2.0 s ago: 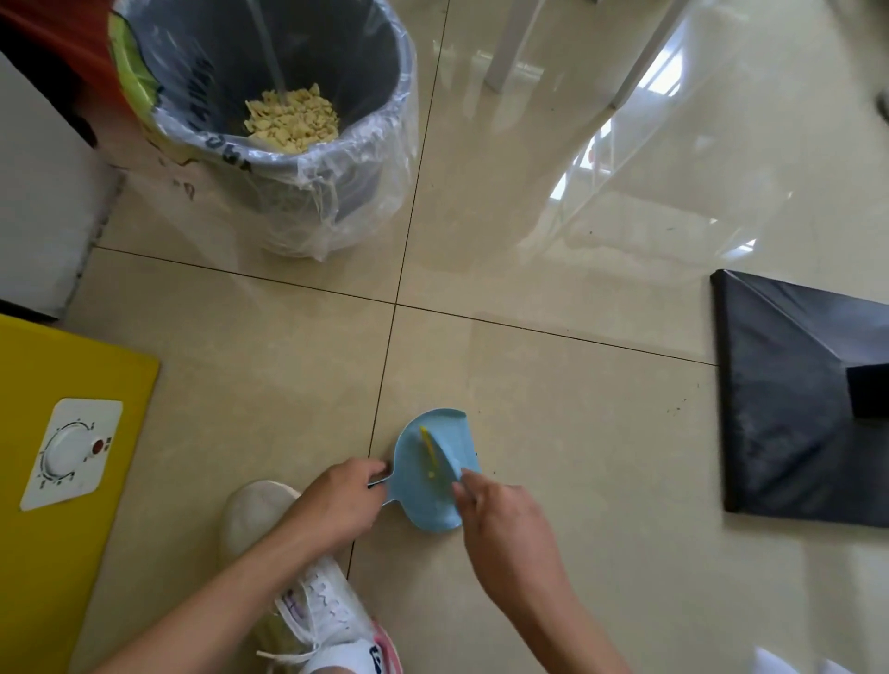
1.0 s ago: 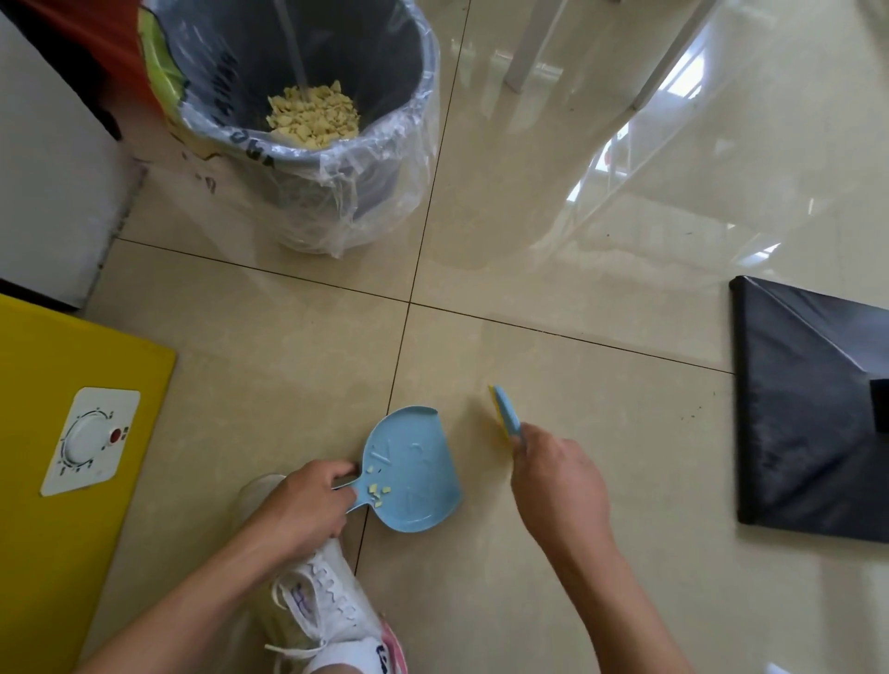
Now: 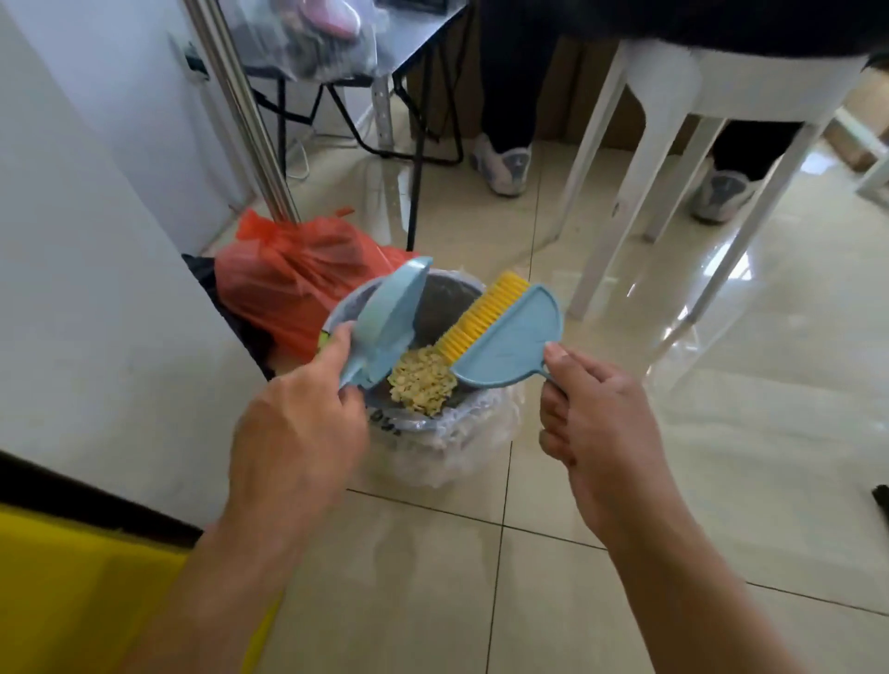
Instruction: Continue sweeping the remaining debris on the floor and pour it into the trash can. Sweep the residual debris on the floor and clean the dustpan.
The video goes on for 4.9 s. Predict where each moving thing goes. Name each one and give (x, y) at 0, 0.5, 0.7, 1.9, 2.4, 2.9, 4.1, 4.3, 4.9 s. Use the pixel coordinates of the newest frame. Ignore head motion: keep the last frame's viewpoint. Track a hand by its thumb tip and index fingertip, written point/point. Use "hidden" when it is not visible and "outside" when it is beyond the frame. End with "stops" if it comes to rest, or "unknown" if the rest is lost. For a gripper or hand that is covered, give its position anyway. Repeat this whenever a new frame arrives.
small light blue dustpan: (386, 322) (372, 328) (361, 317) hidden (425, 603) (436, 648) outside outside outside
blue hand brush with yellow bristles: (503, 333) (488, 345) (462, 290) (560, 570) outside outside outside outside outside
left hand: (350, 381)/(352, 315) (344, 393)/(337, 324) (346, 400)/(333, 354) unknown
right hand: (547, 351)/(531, 365) (534, 362)/(511, 385) (515, 340)/(479, 333) (595, 586)/(602, 625) outside outside outside outside outside

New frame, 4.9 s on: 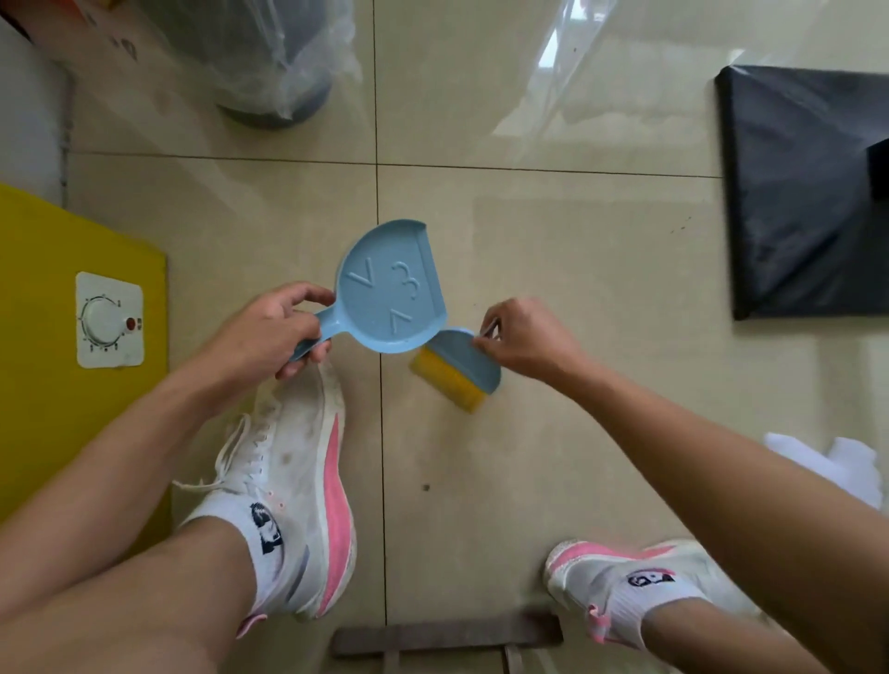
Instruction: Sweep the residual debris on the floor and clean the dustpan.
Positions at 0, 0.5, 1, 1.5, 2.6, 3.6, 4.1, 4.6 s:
small light blue dustpan: (389, 288) (398, 291) (408, 304) (375, 282) (448, 329) (425, 322) (424, 314) (413, 303)
blue hand brush with yellow bristles: (457, 367) (542, 503) (549, 352) (574, 190) (480, 288) (525, 276) (459, 282) (390, 309)
left hand: (312, 323)/(341, 301) (322, 326)/(351, 302) (331, 333)/(364, 314) (319, 307)/(334, 292) (419, 341)/(411, 332) (387, 335)/(377, 325) (387, 327)/(375, 318) (369, 335)/(361, 323)
right hand: (481, 340)/(486, 342) (543, 480)/(539, 469) (554, 323)/(558, 319) (593, 176)/(605, 179) (489, 304)/(493, 309) (542, 276)/(560, 292) (480, 289)/(503, 297) (409, 321)/(425, 325)

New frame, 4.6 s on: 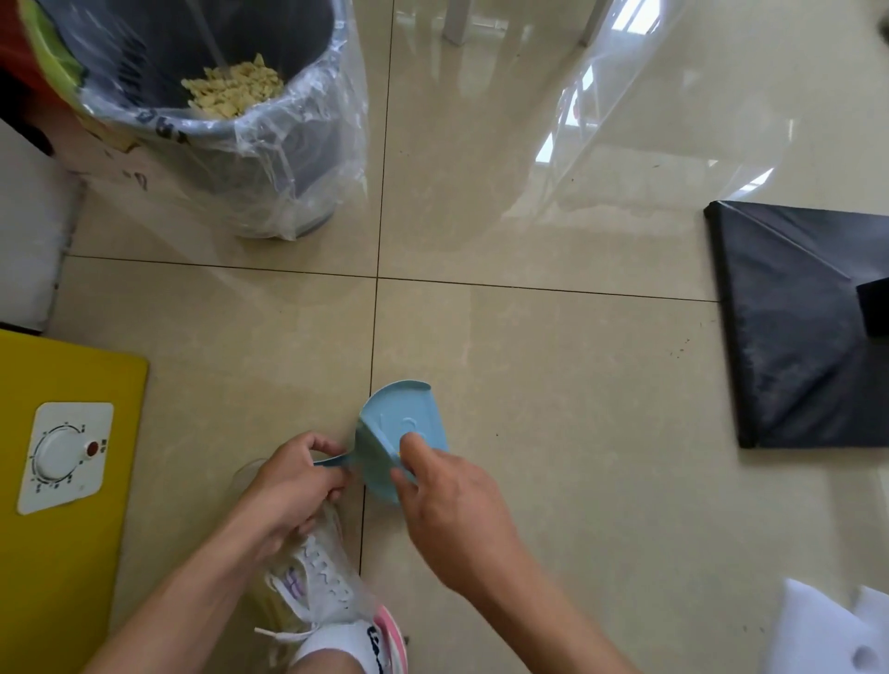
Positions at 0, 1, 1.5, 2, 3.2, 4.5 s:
small light blue dustpan: (404, 428) (329, 400) (243, 339) (333, 396) (165, 92) (120, 5)
blue hand brush with yellow bristles: (378, 456) (397, 357) (361, 411) (535, 358) (262, 4) outside
left hand: (354, 464)/(347, 449) (271, 425)/(272, 406) (185, 378)/(185, 357) (277, 415)/(288, 398) (102, 186)/(153, 180) (112, 82)/outside
right hand: (398, 468)/(414, 477) (416, 354)/(433, 377) (392, 405)/(399, 420) (566, 358)/(572, 376) outside/(363, 30) outside/(226, 17)

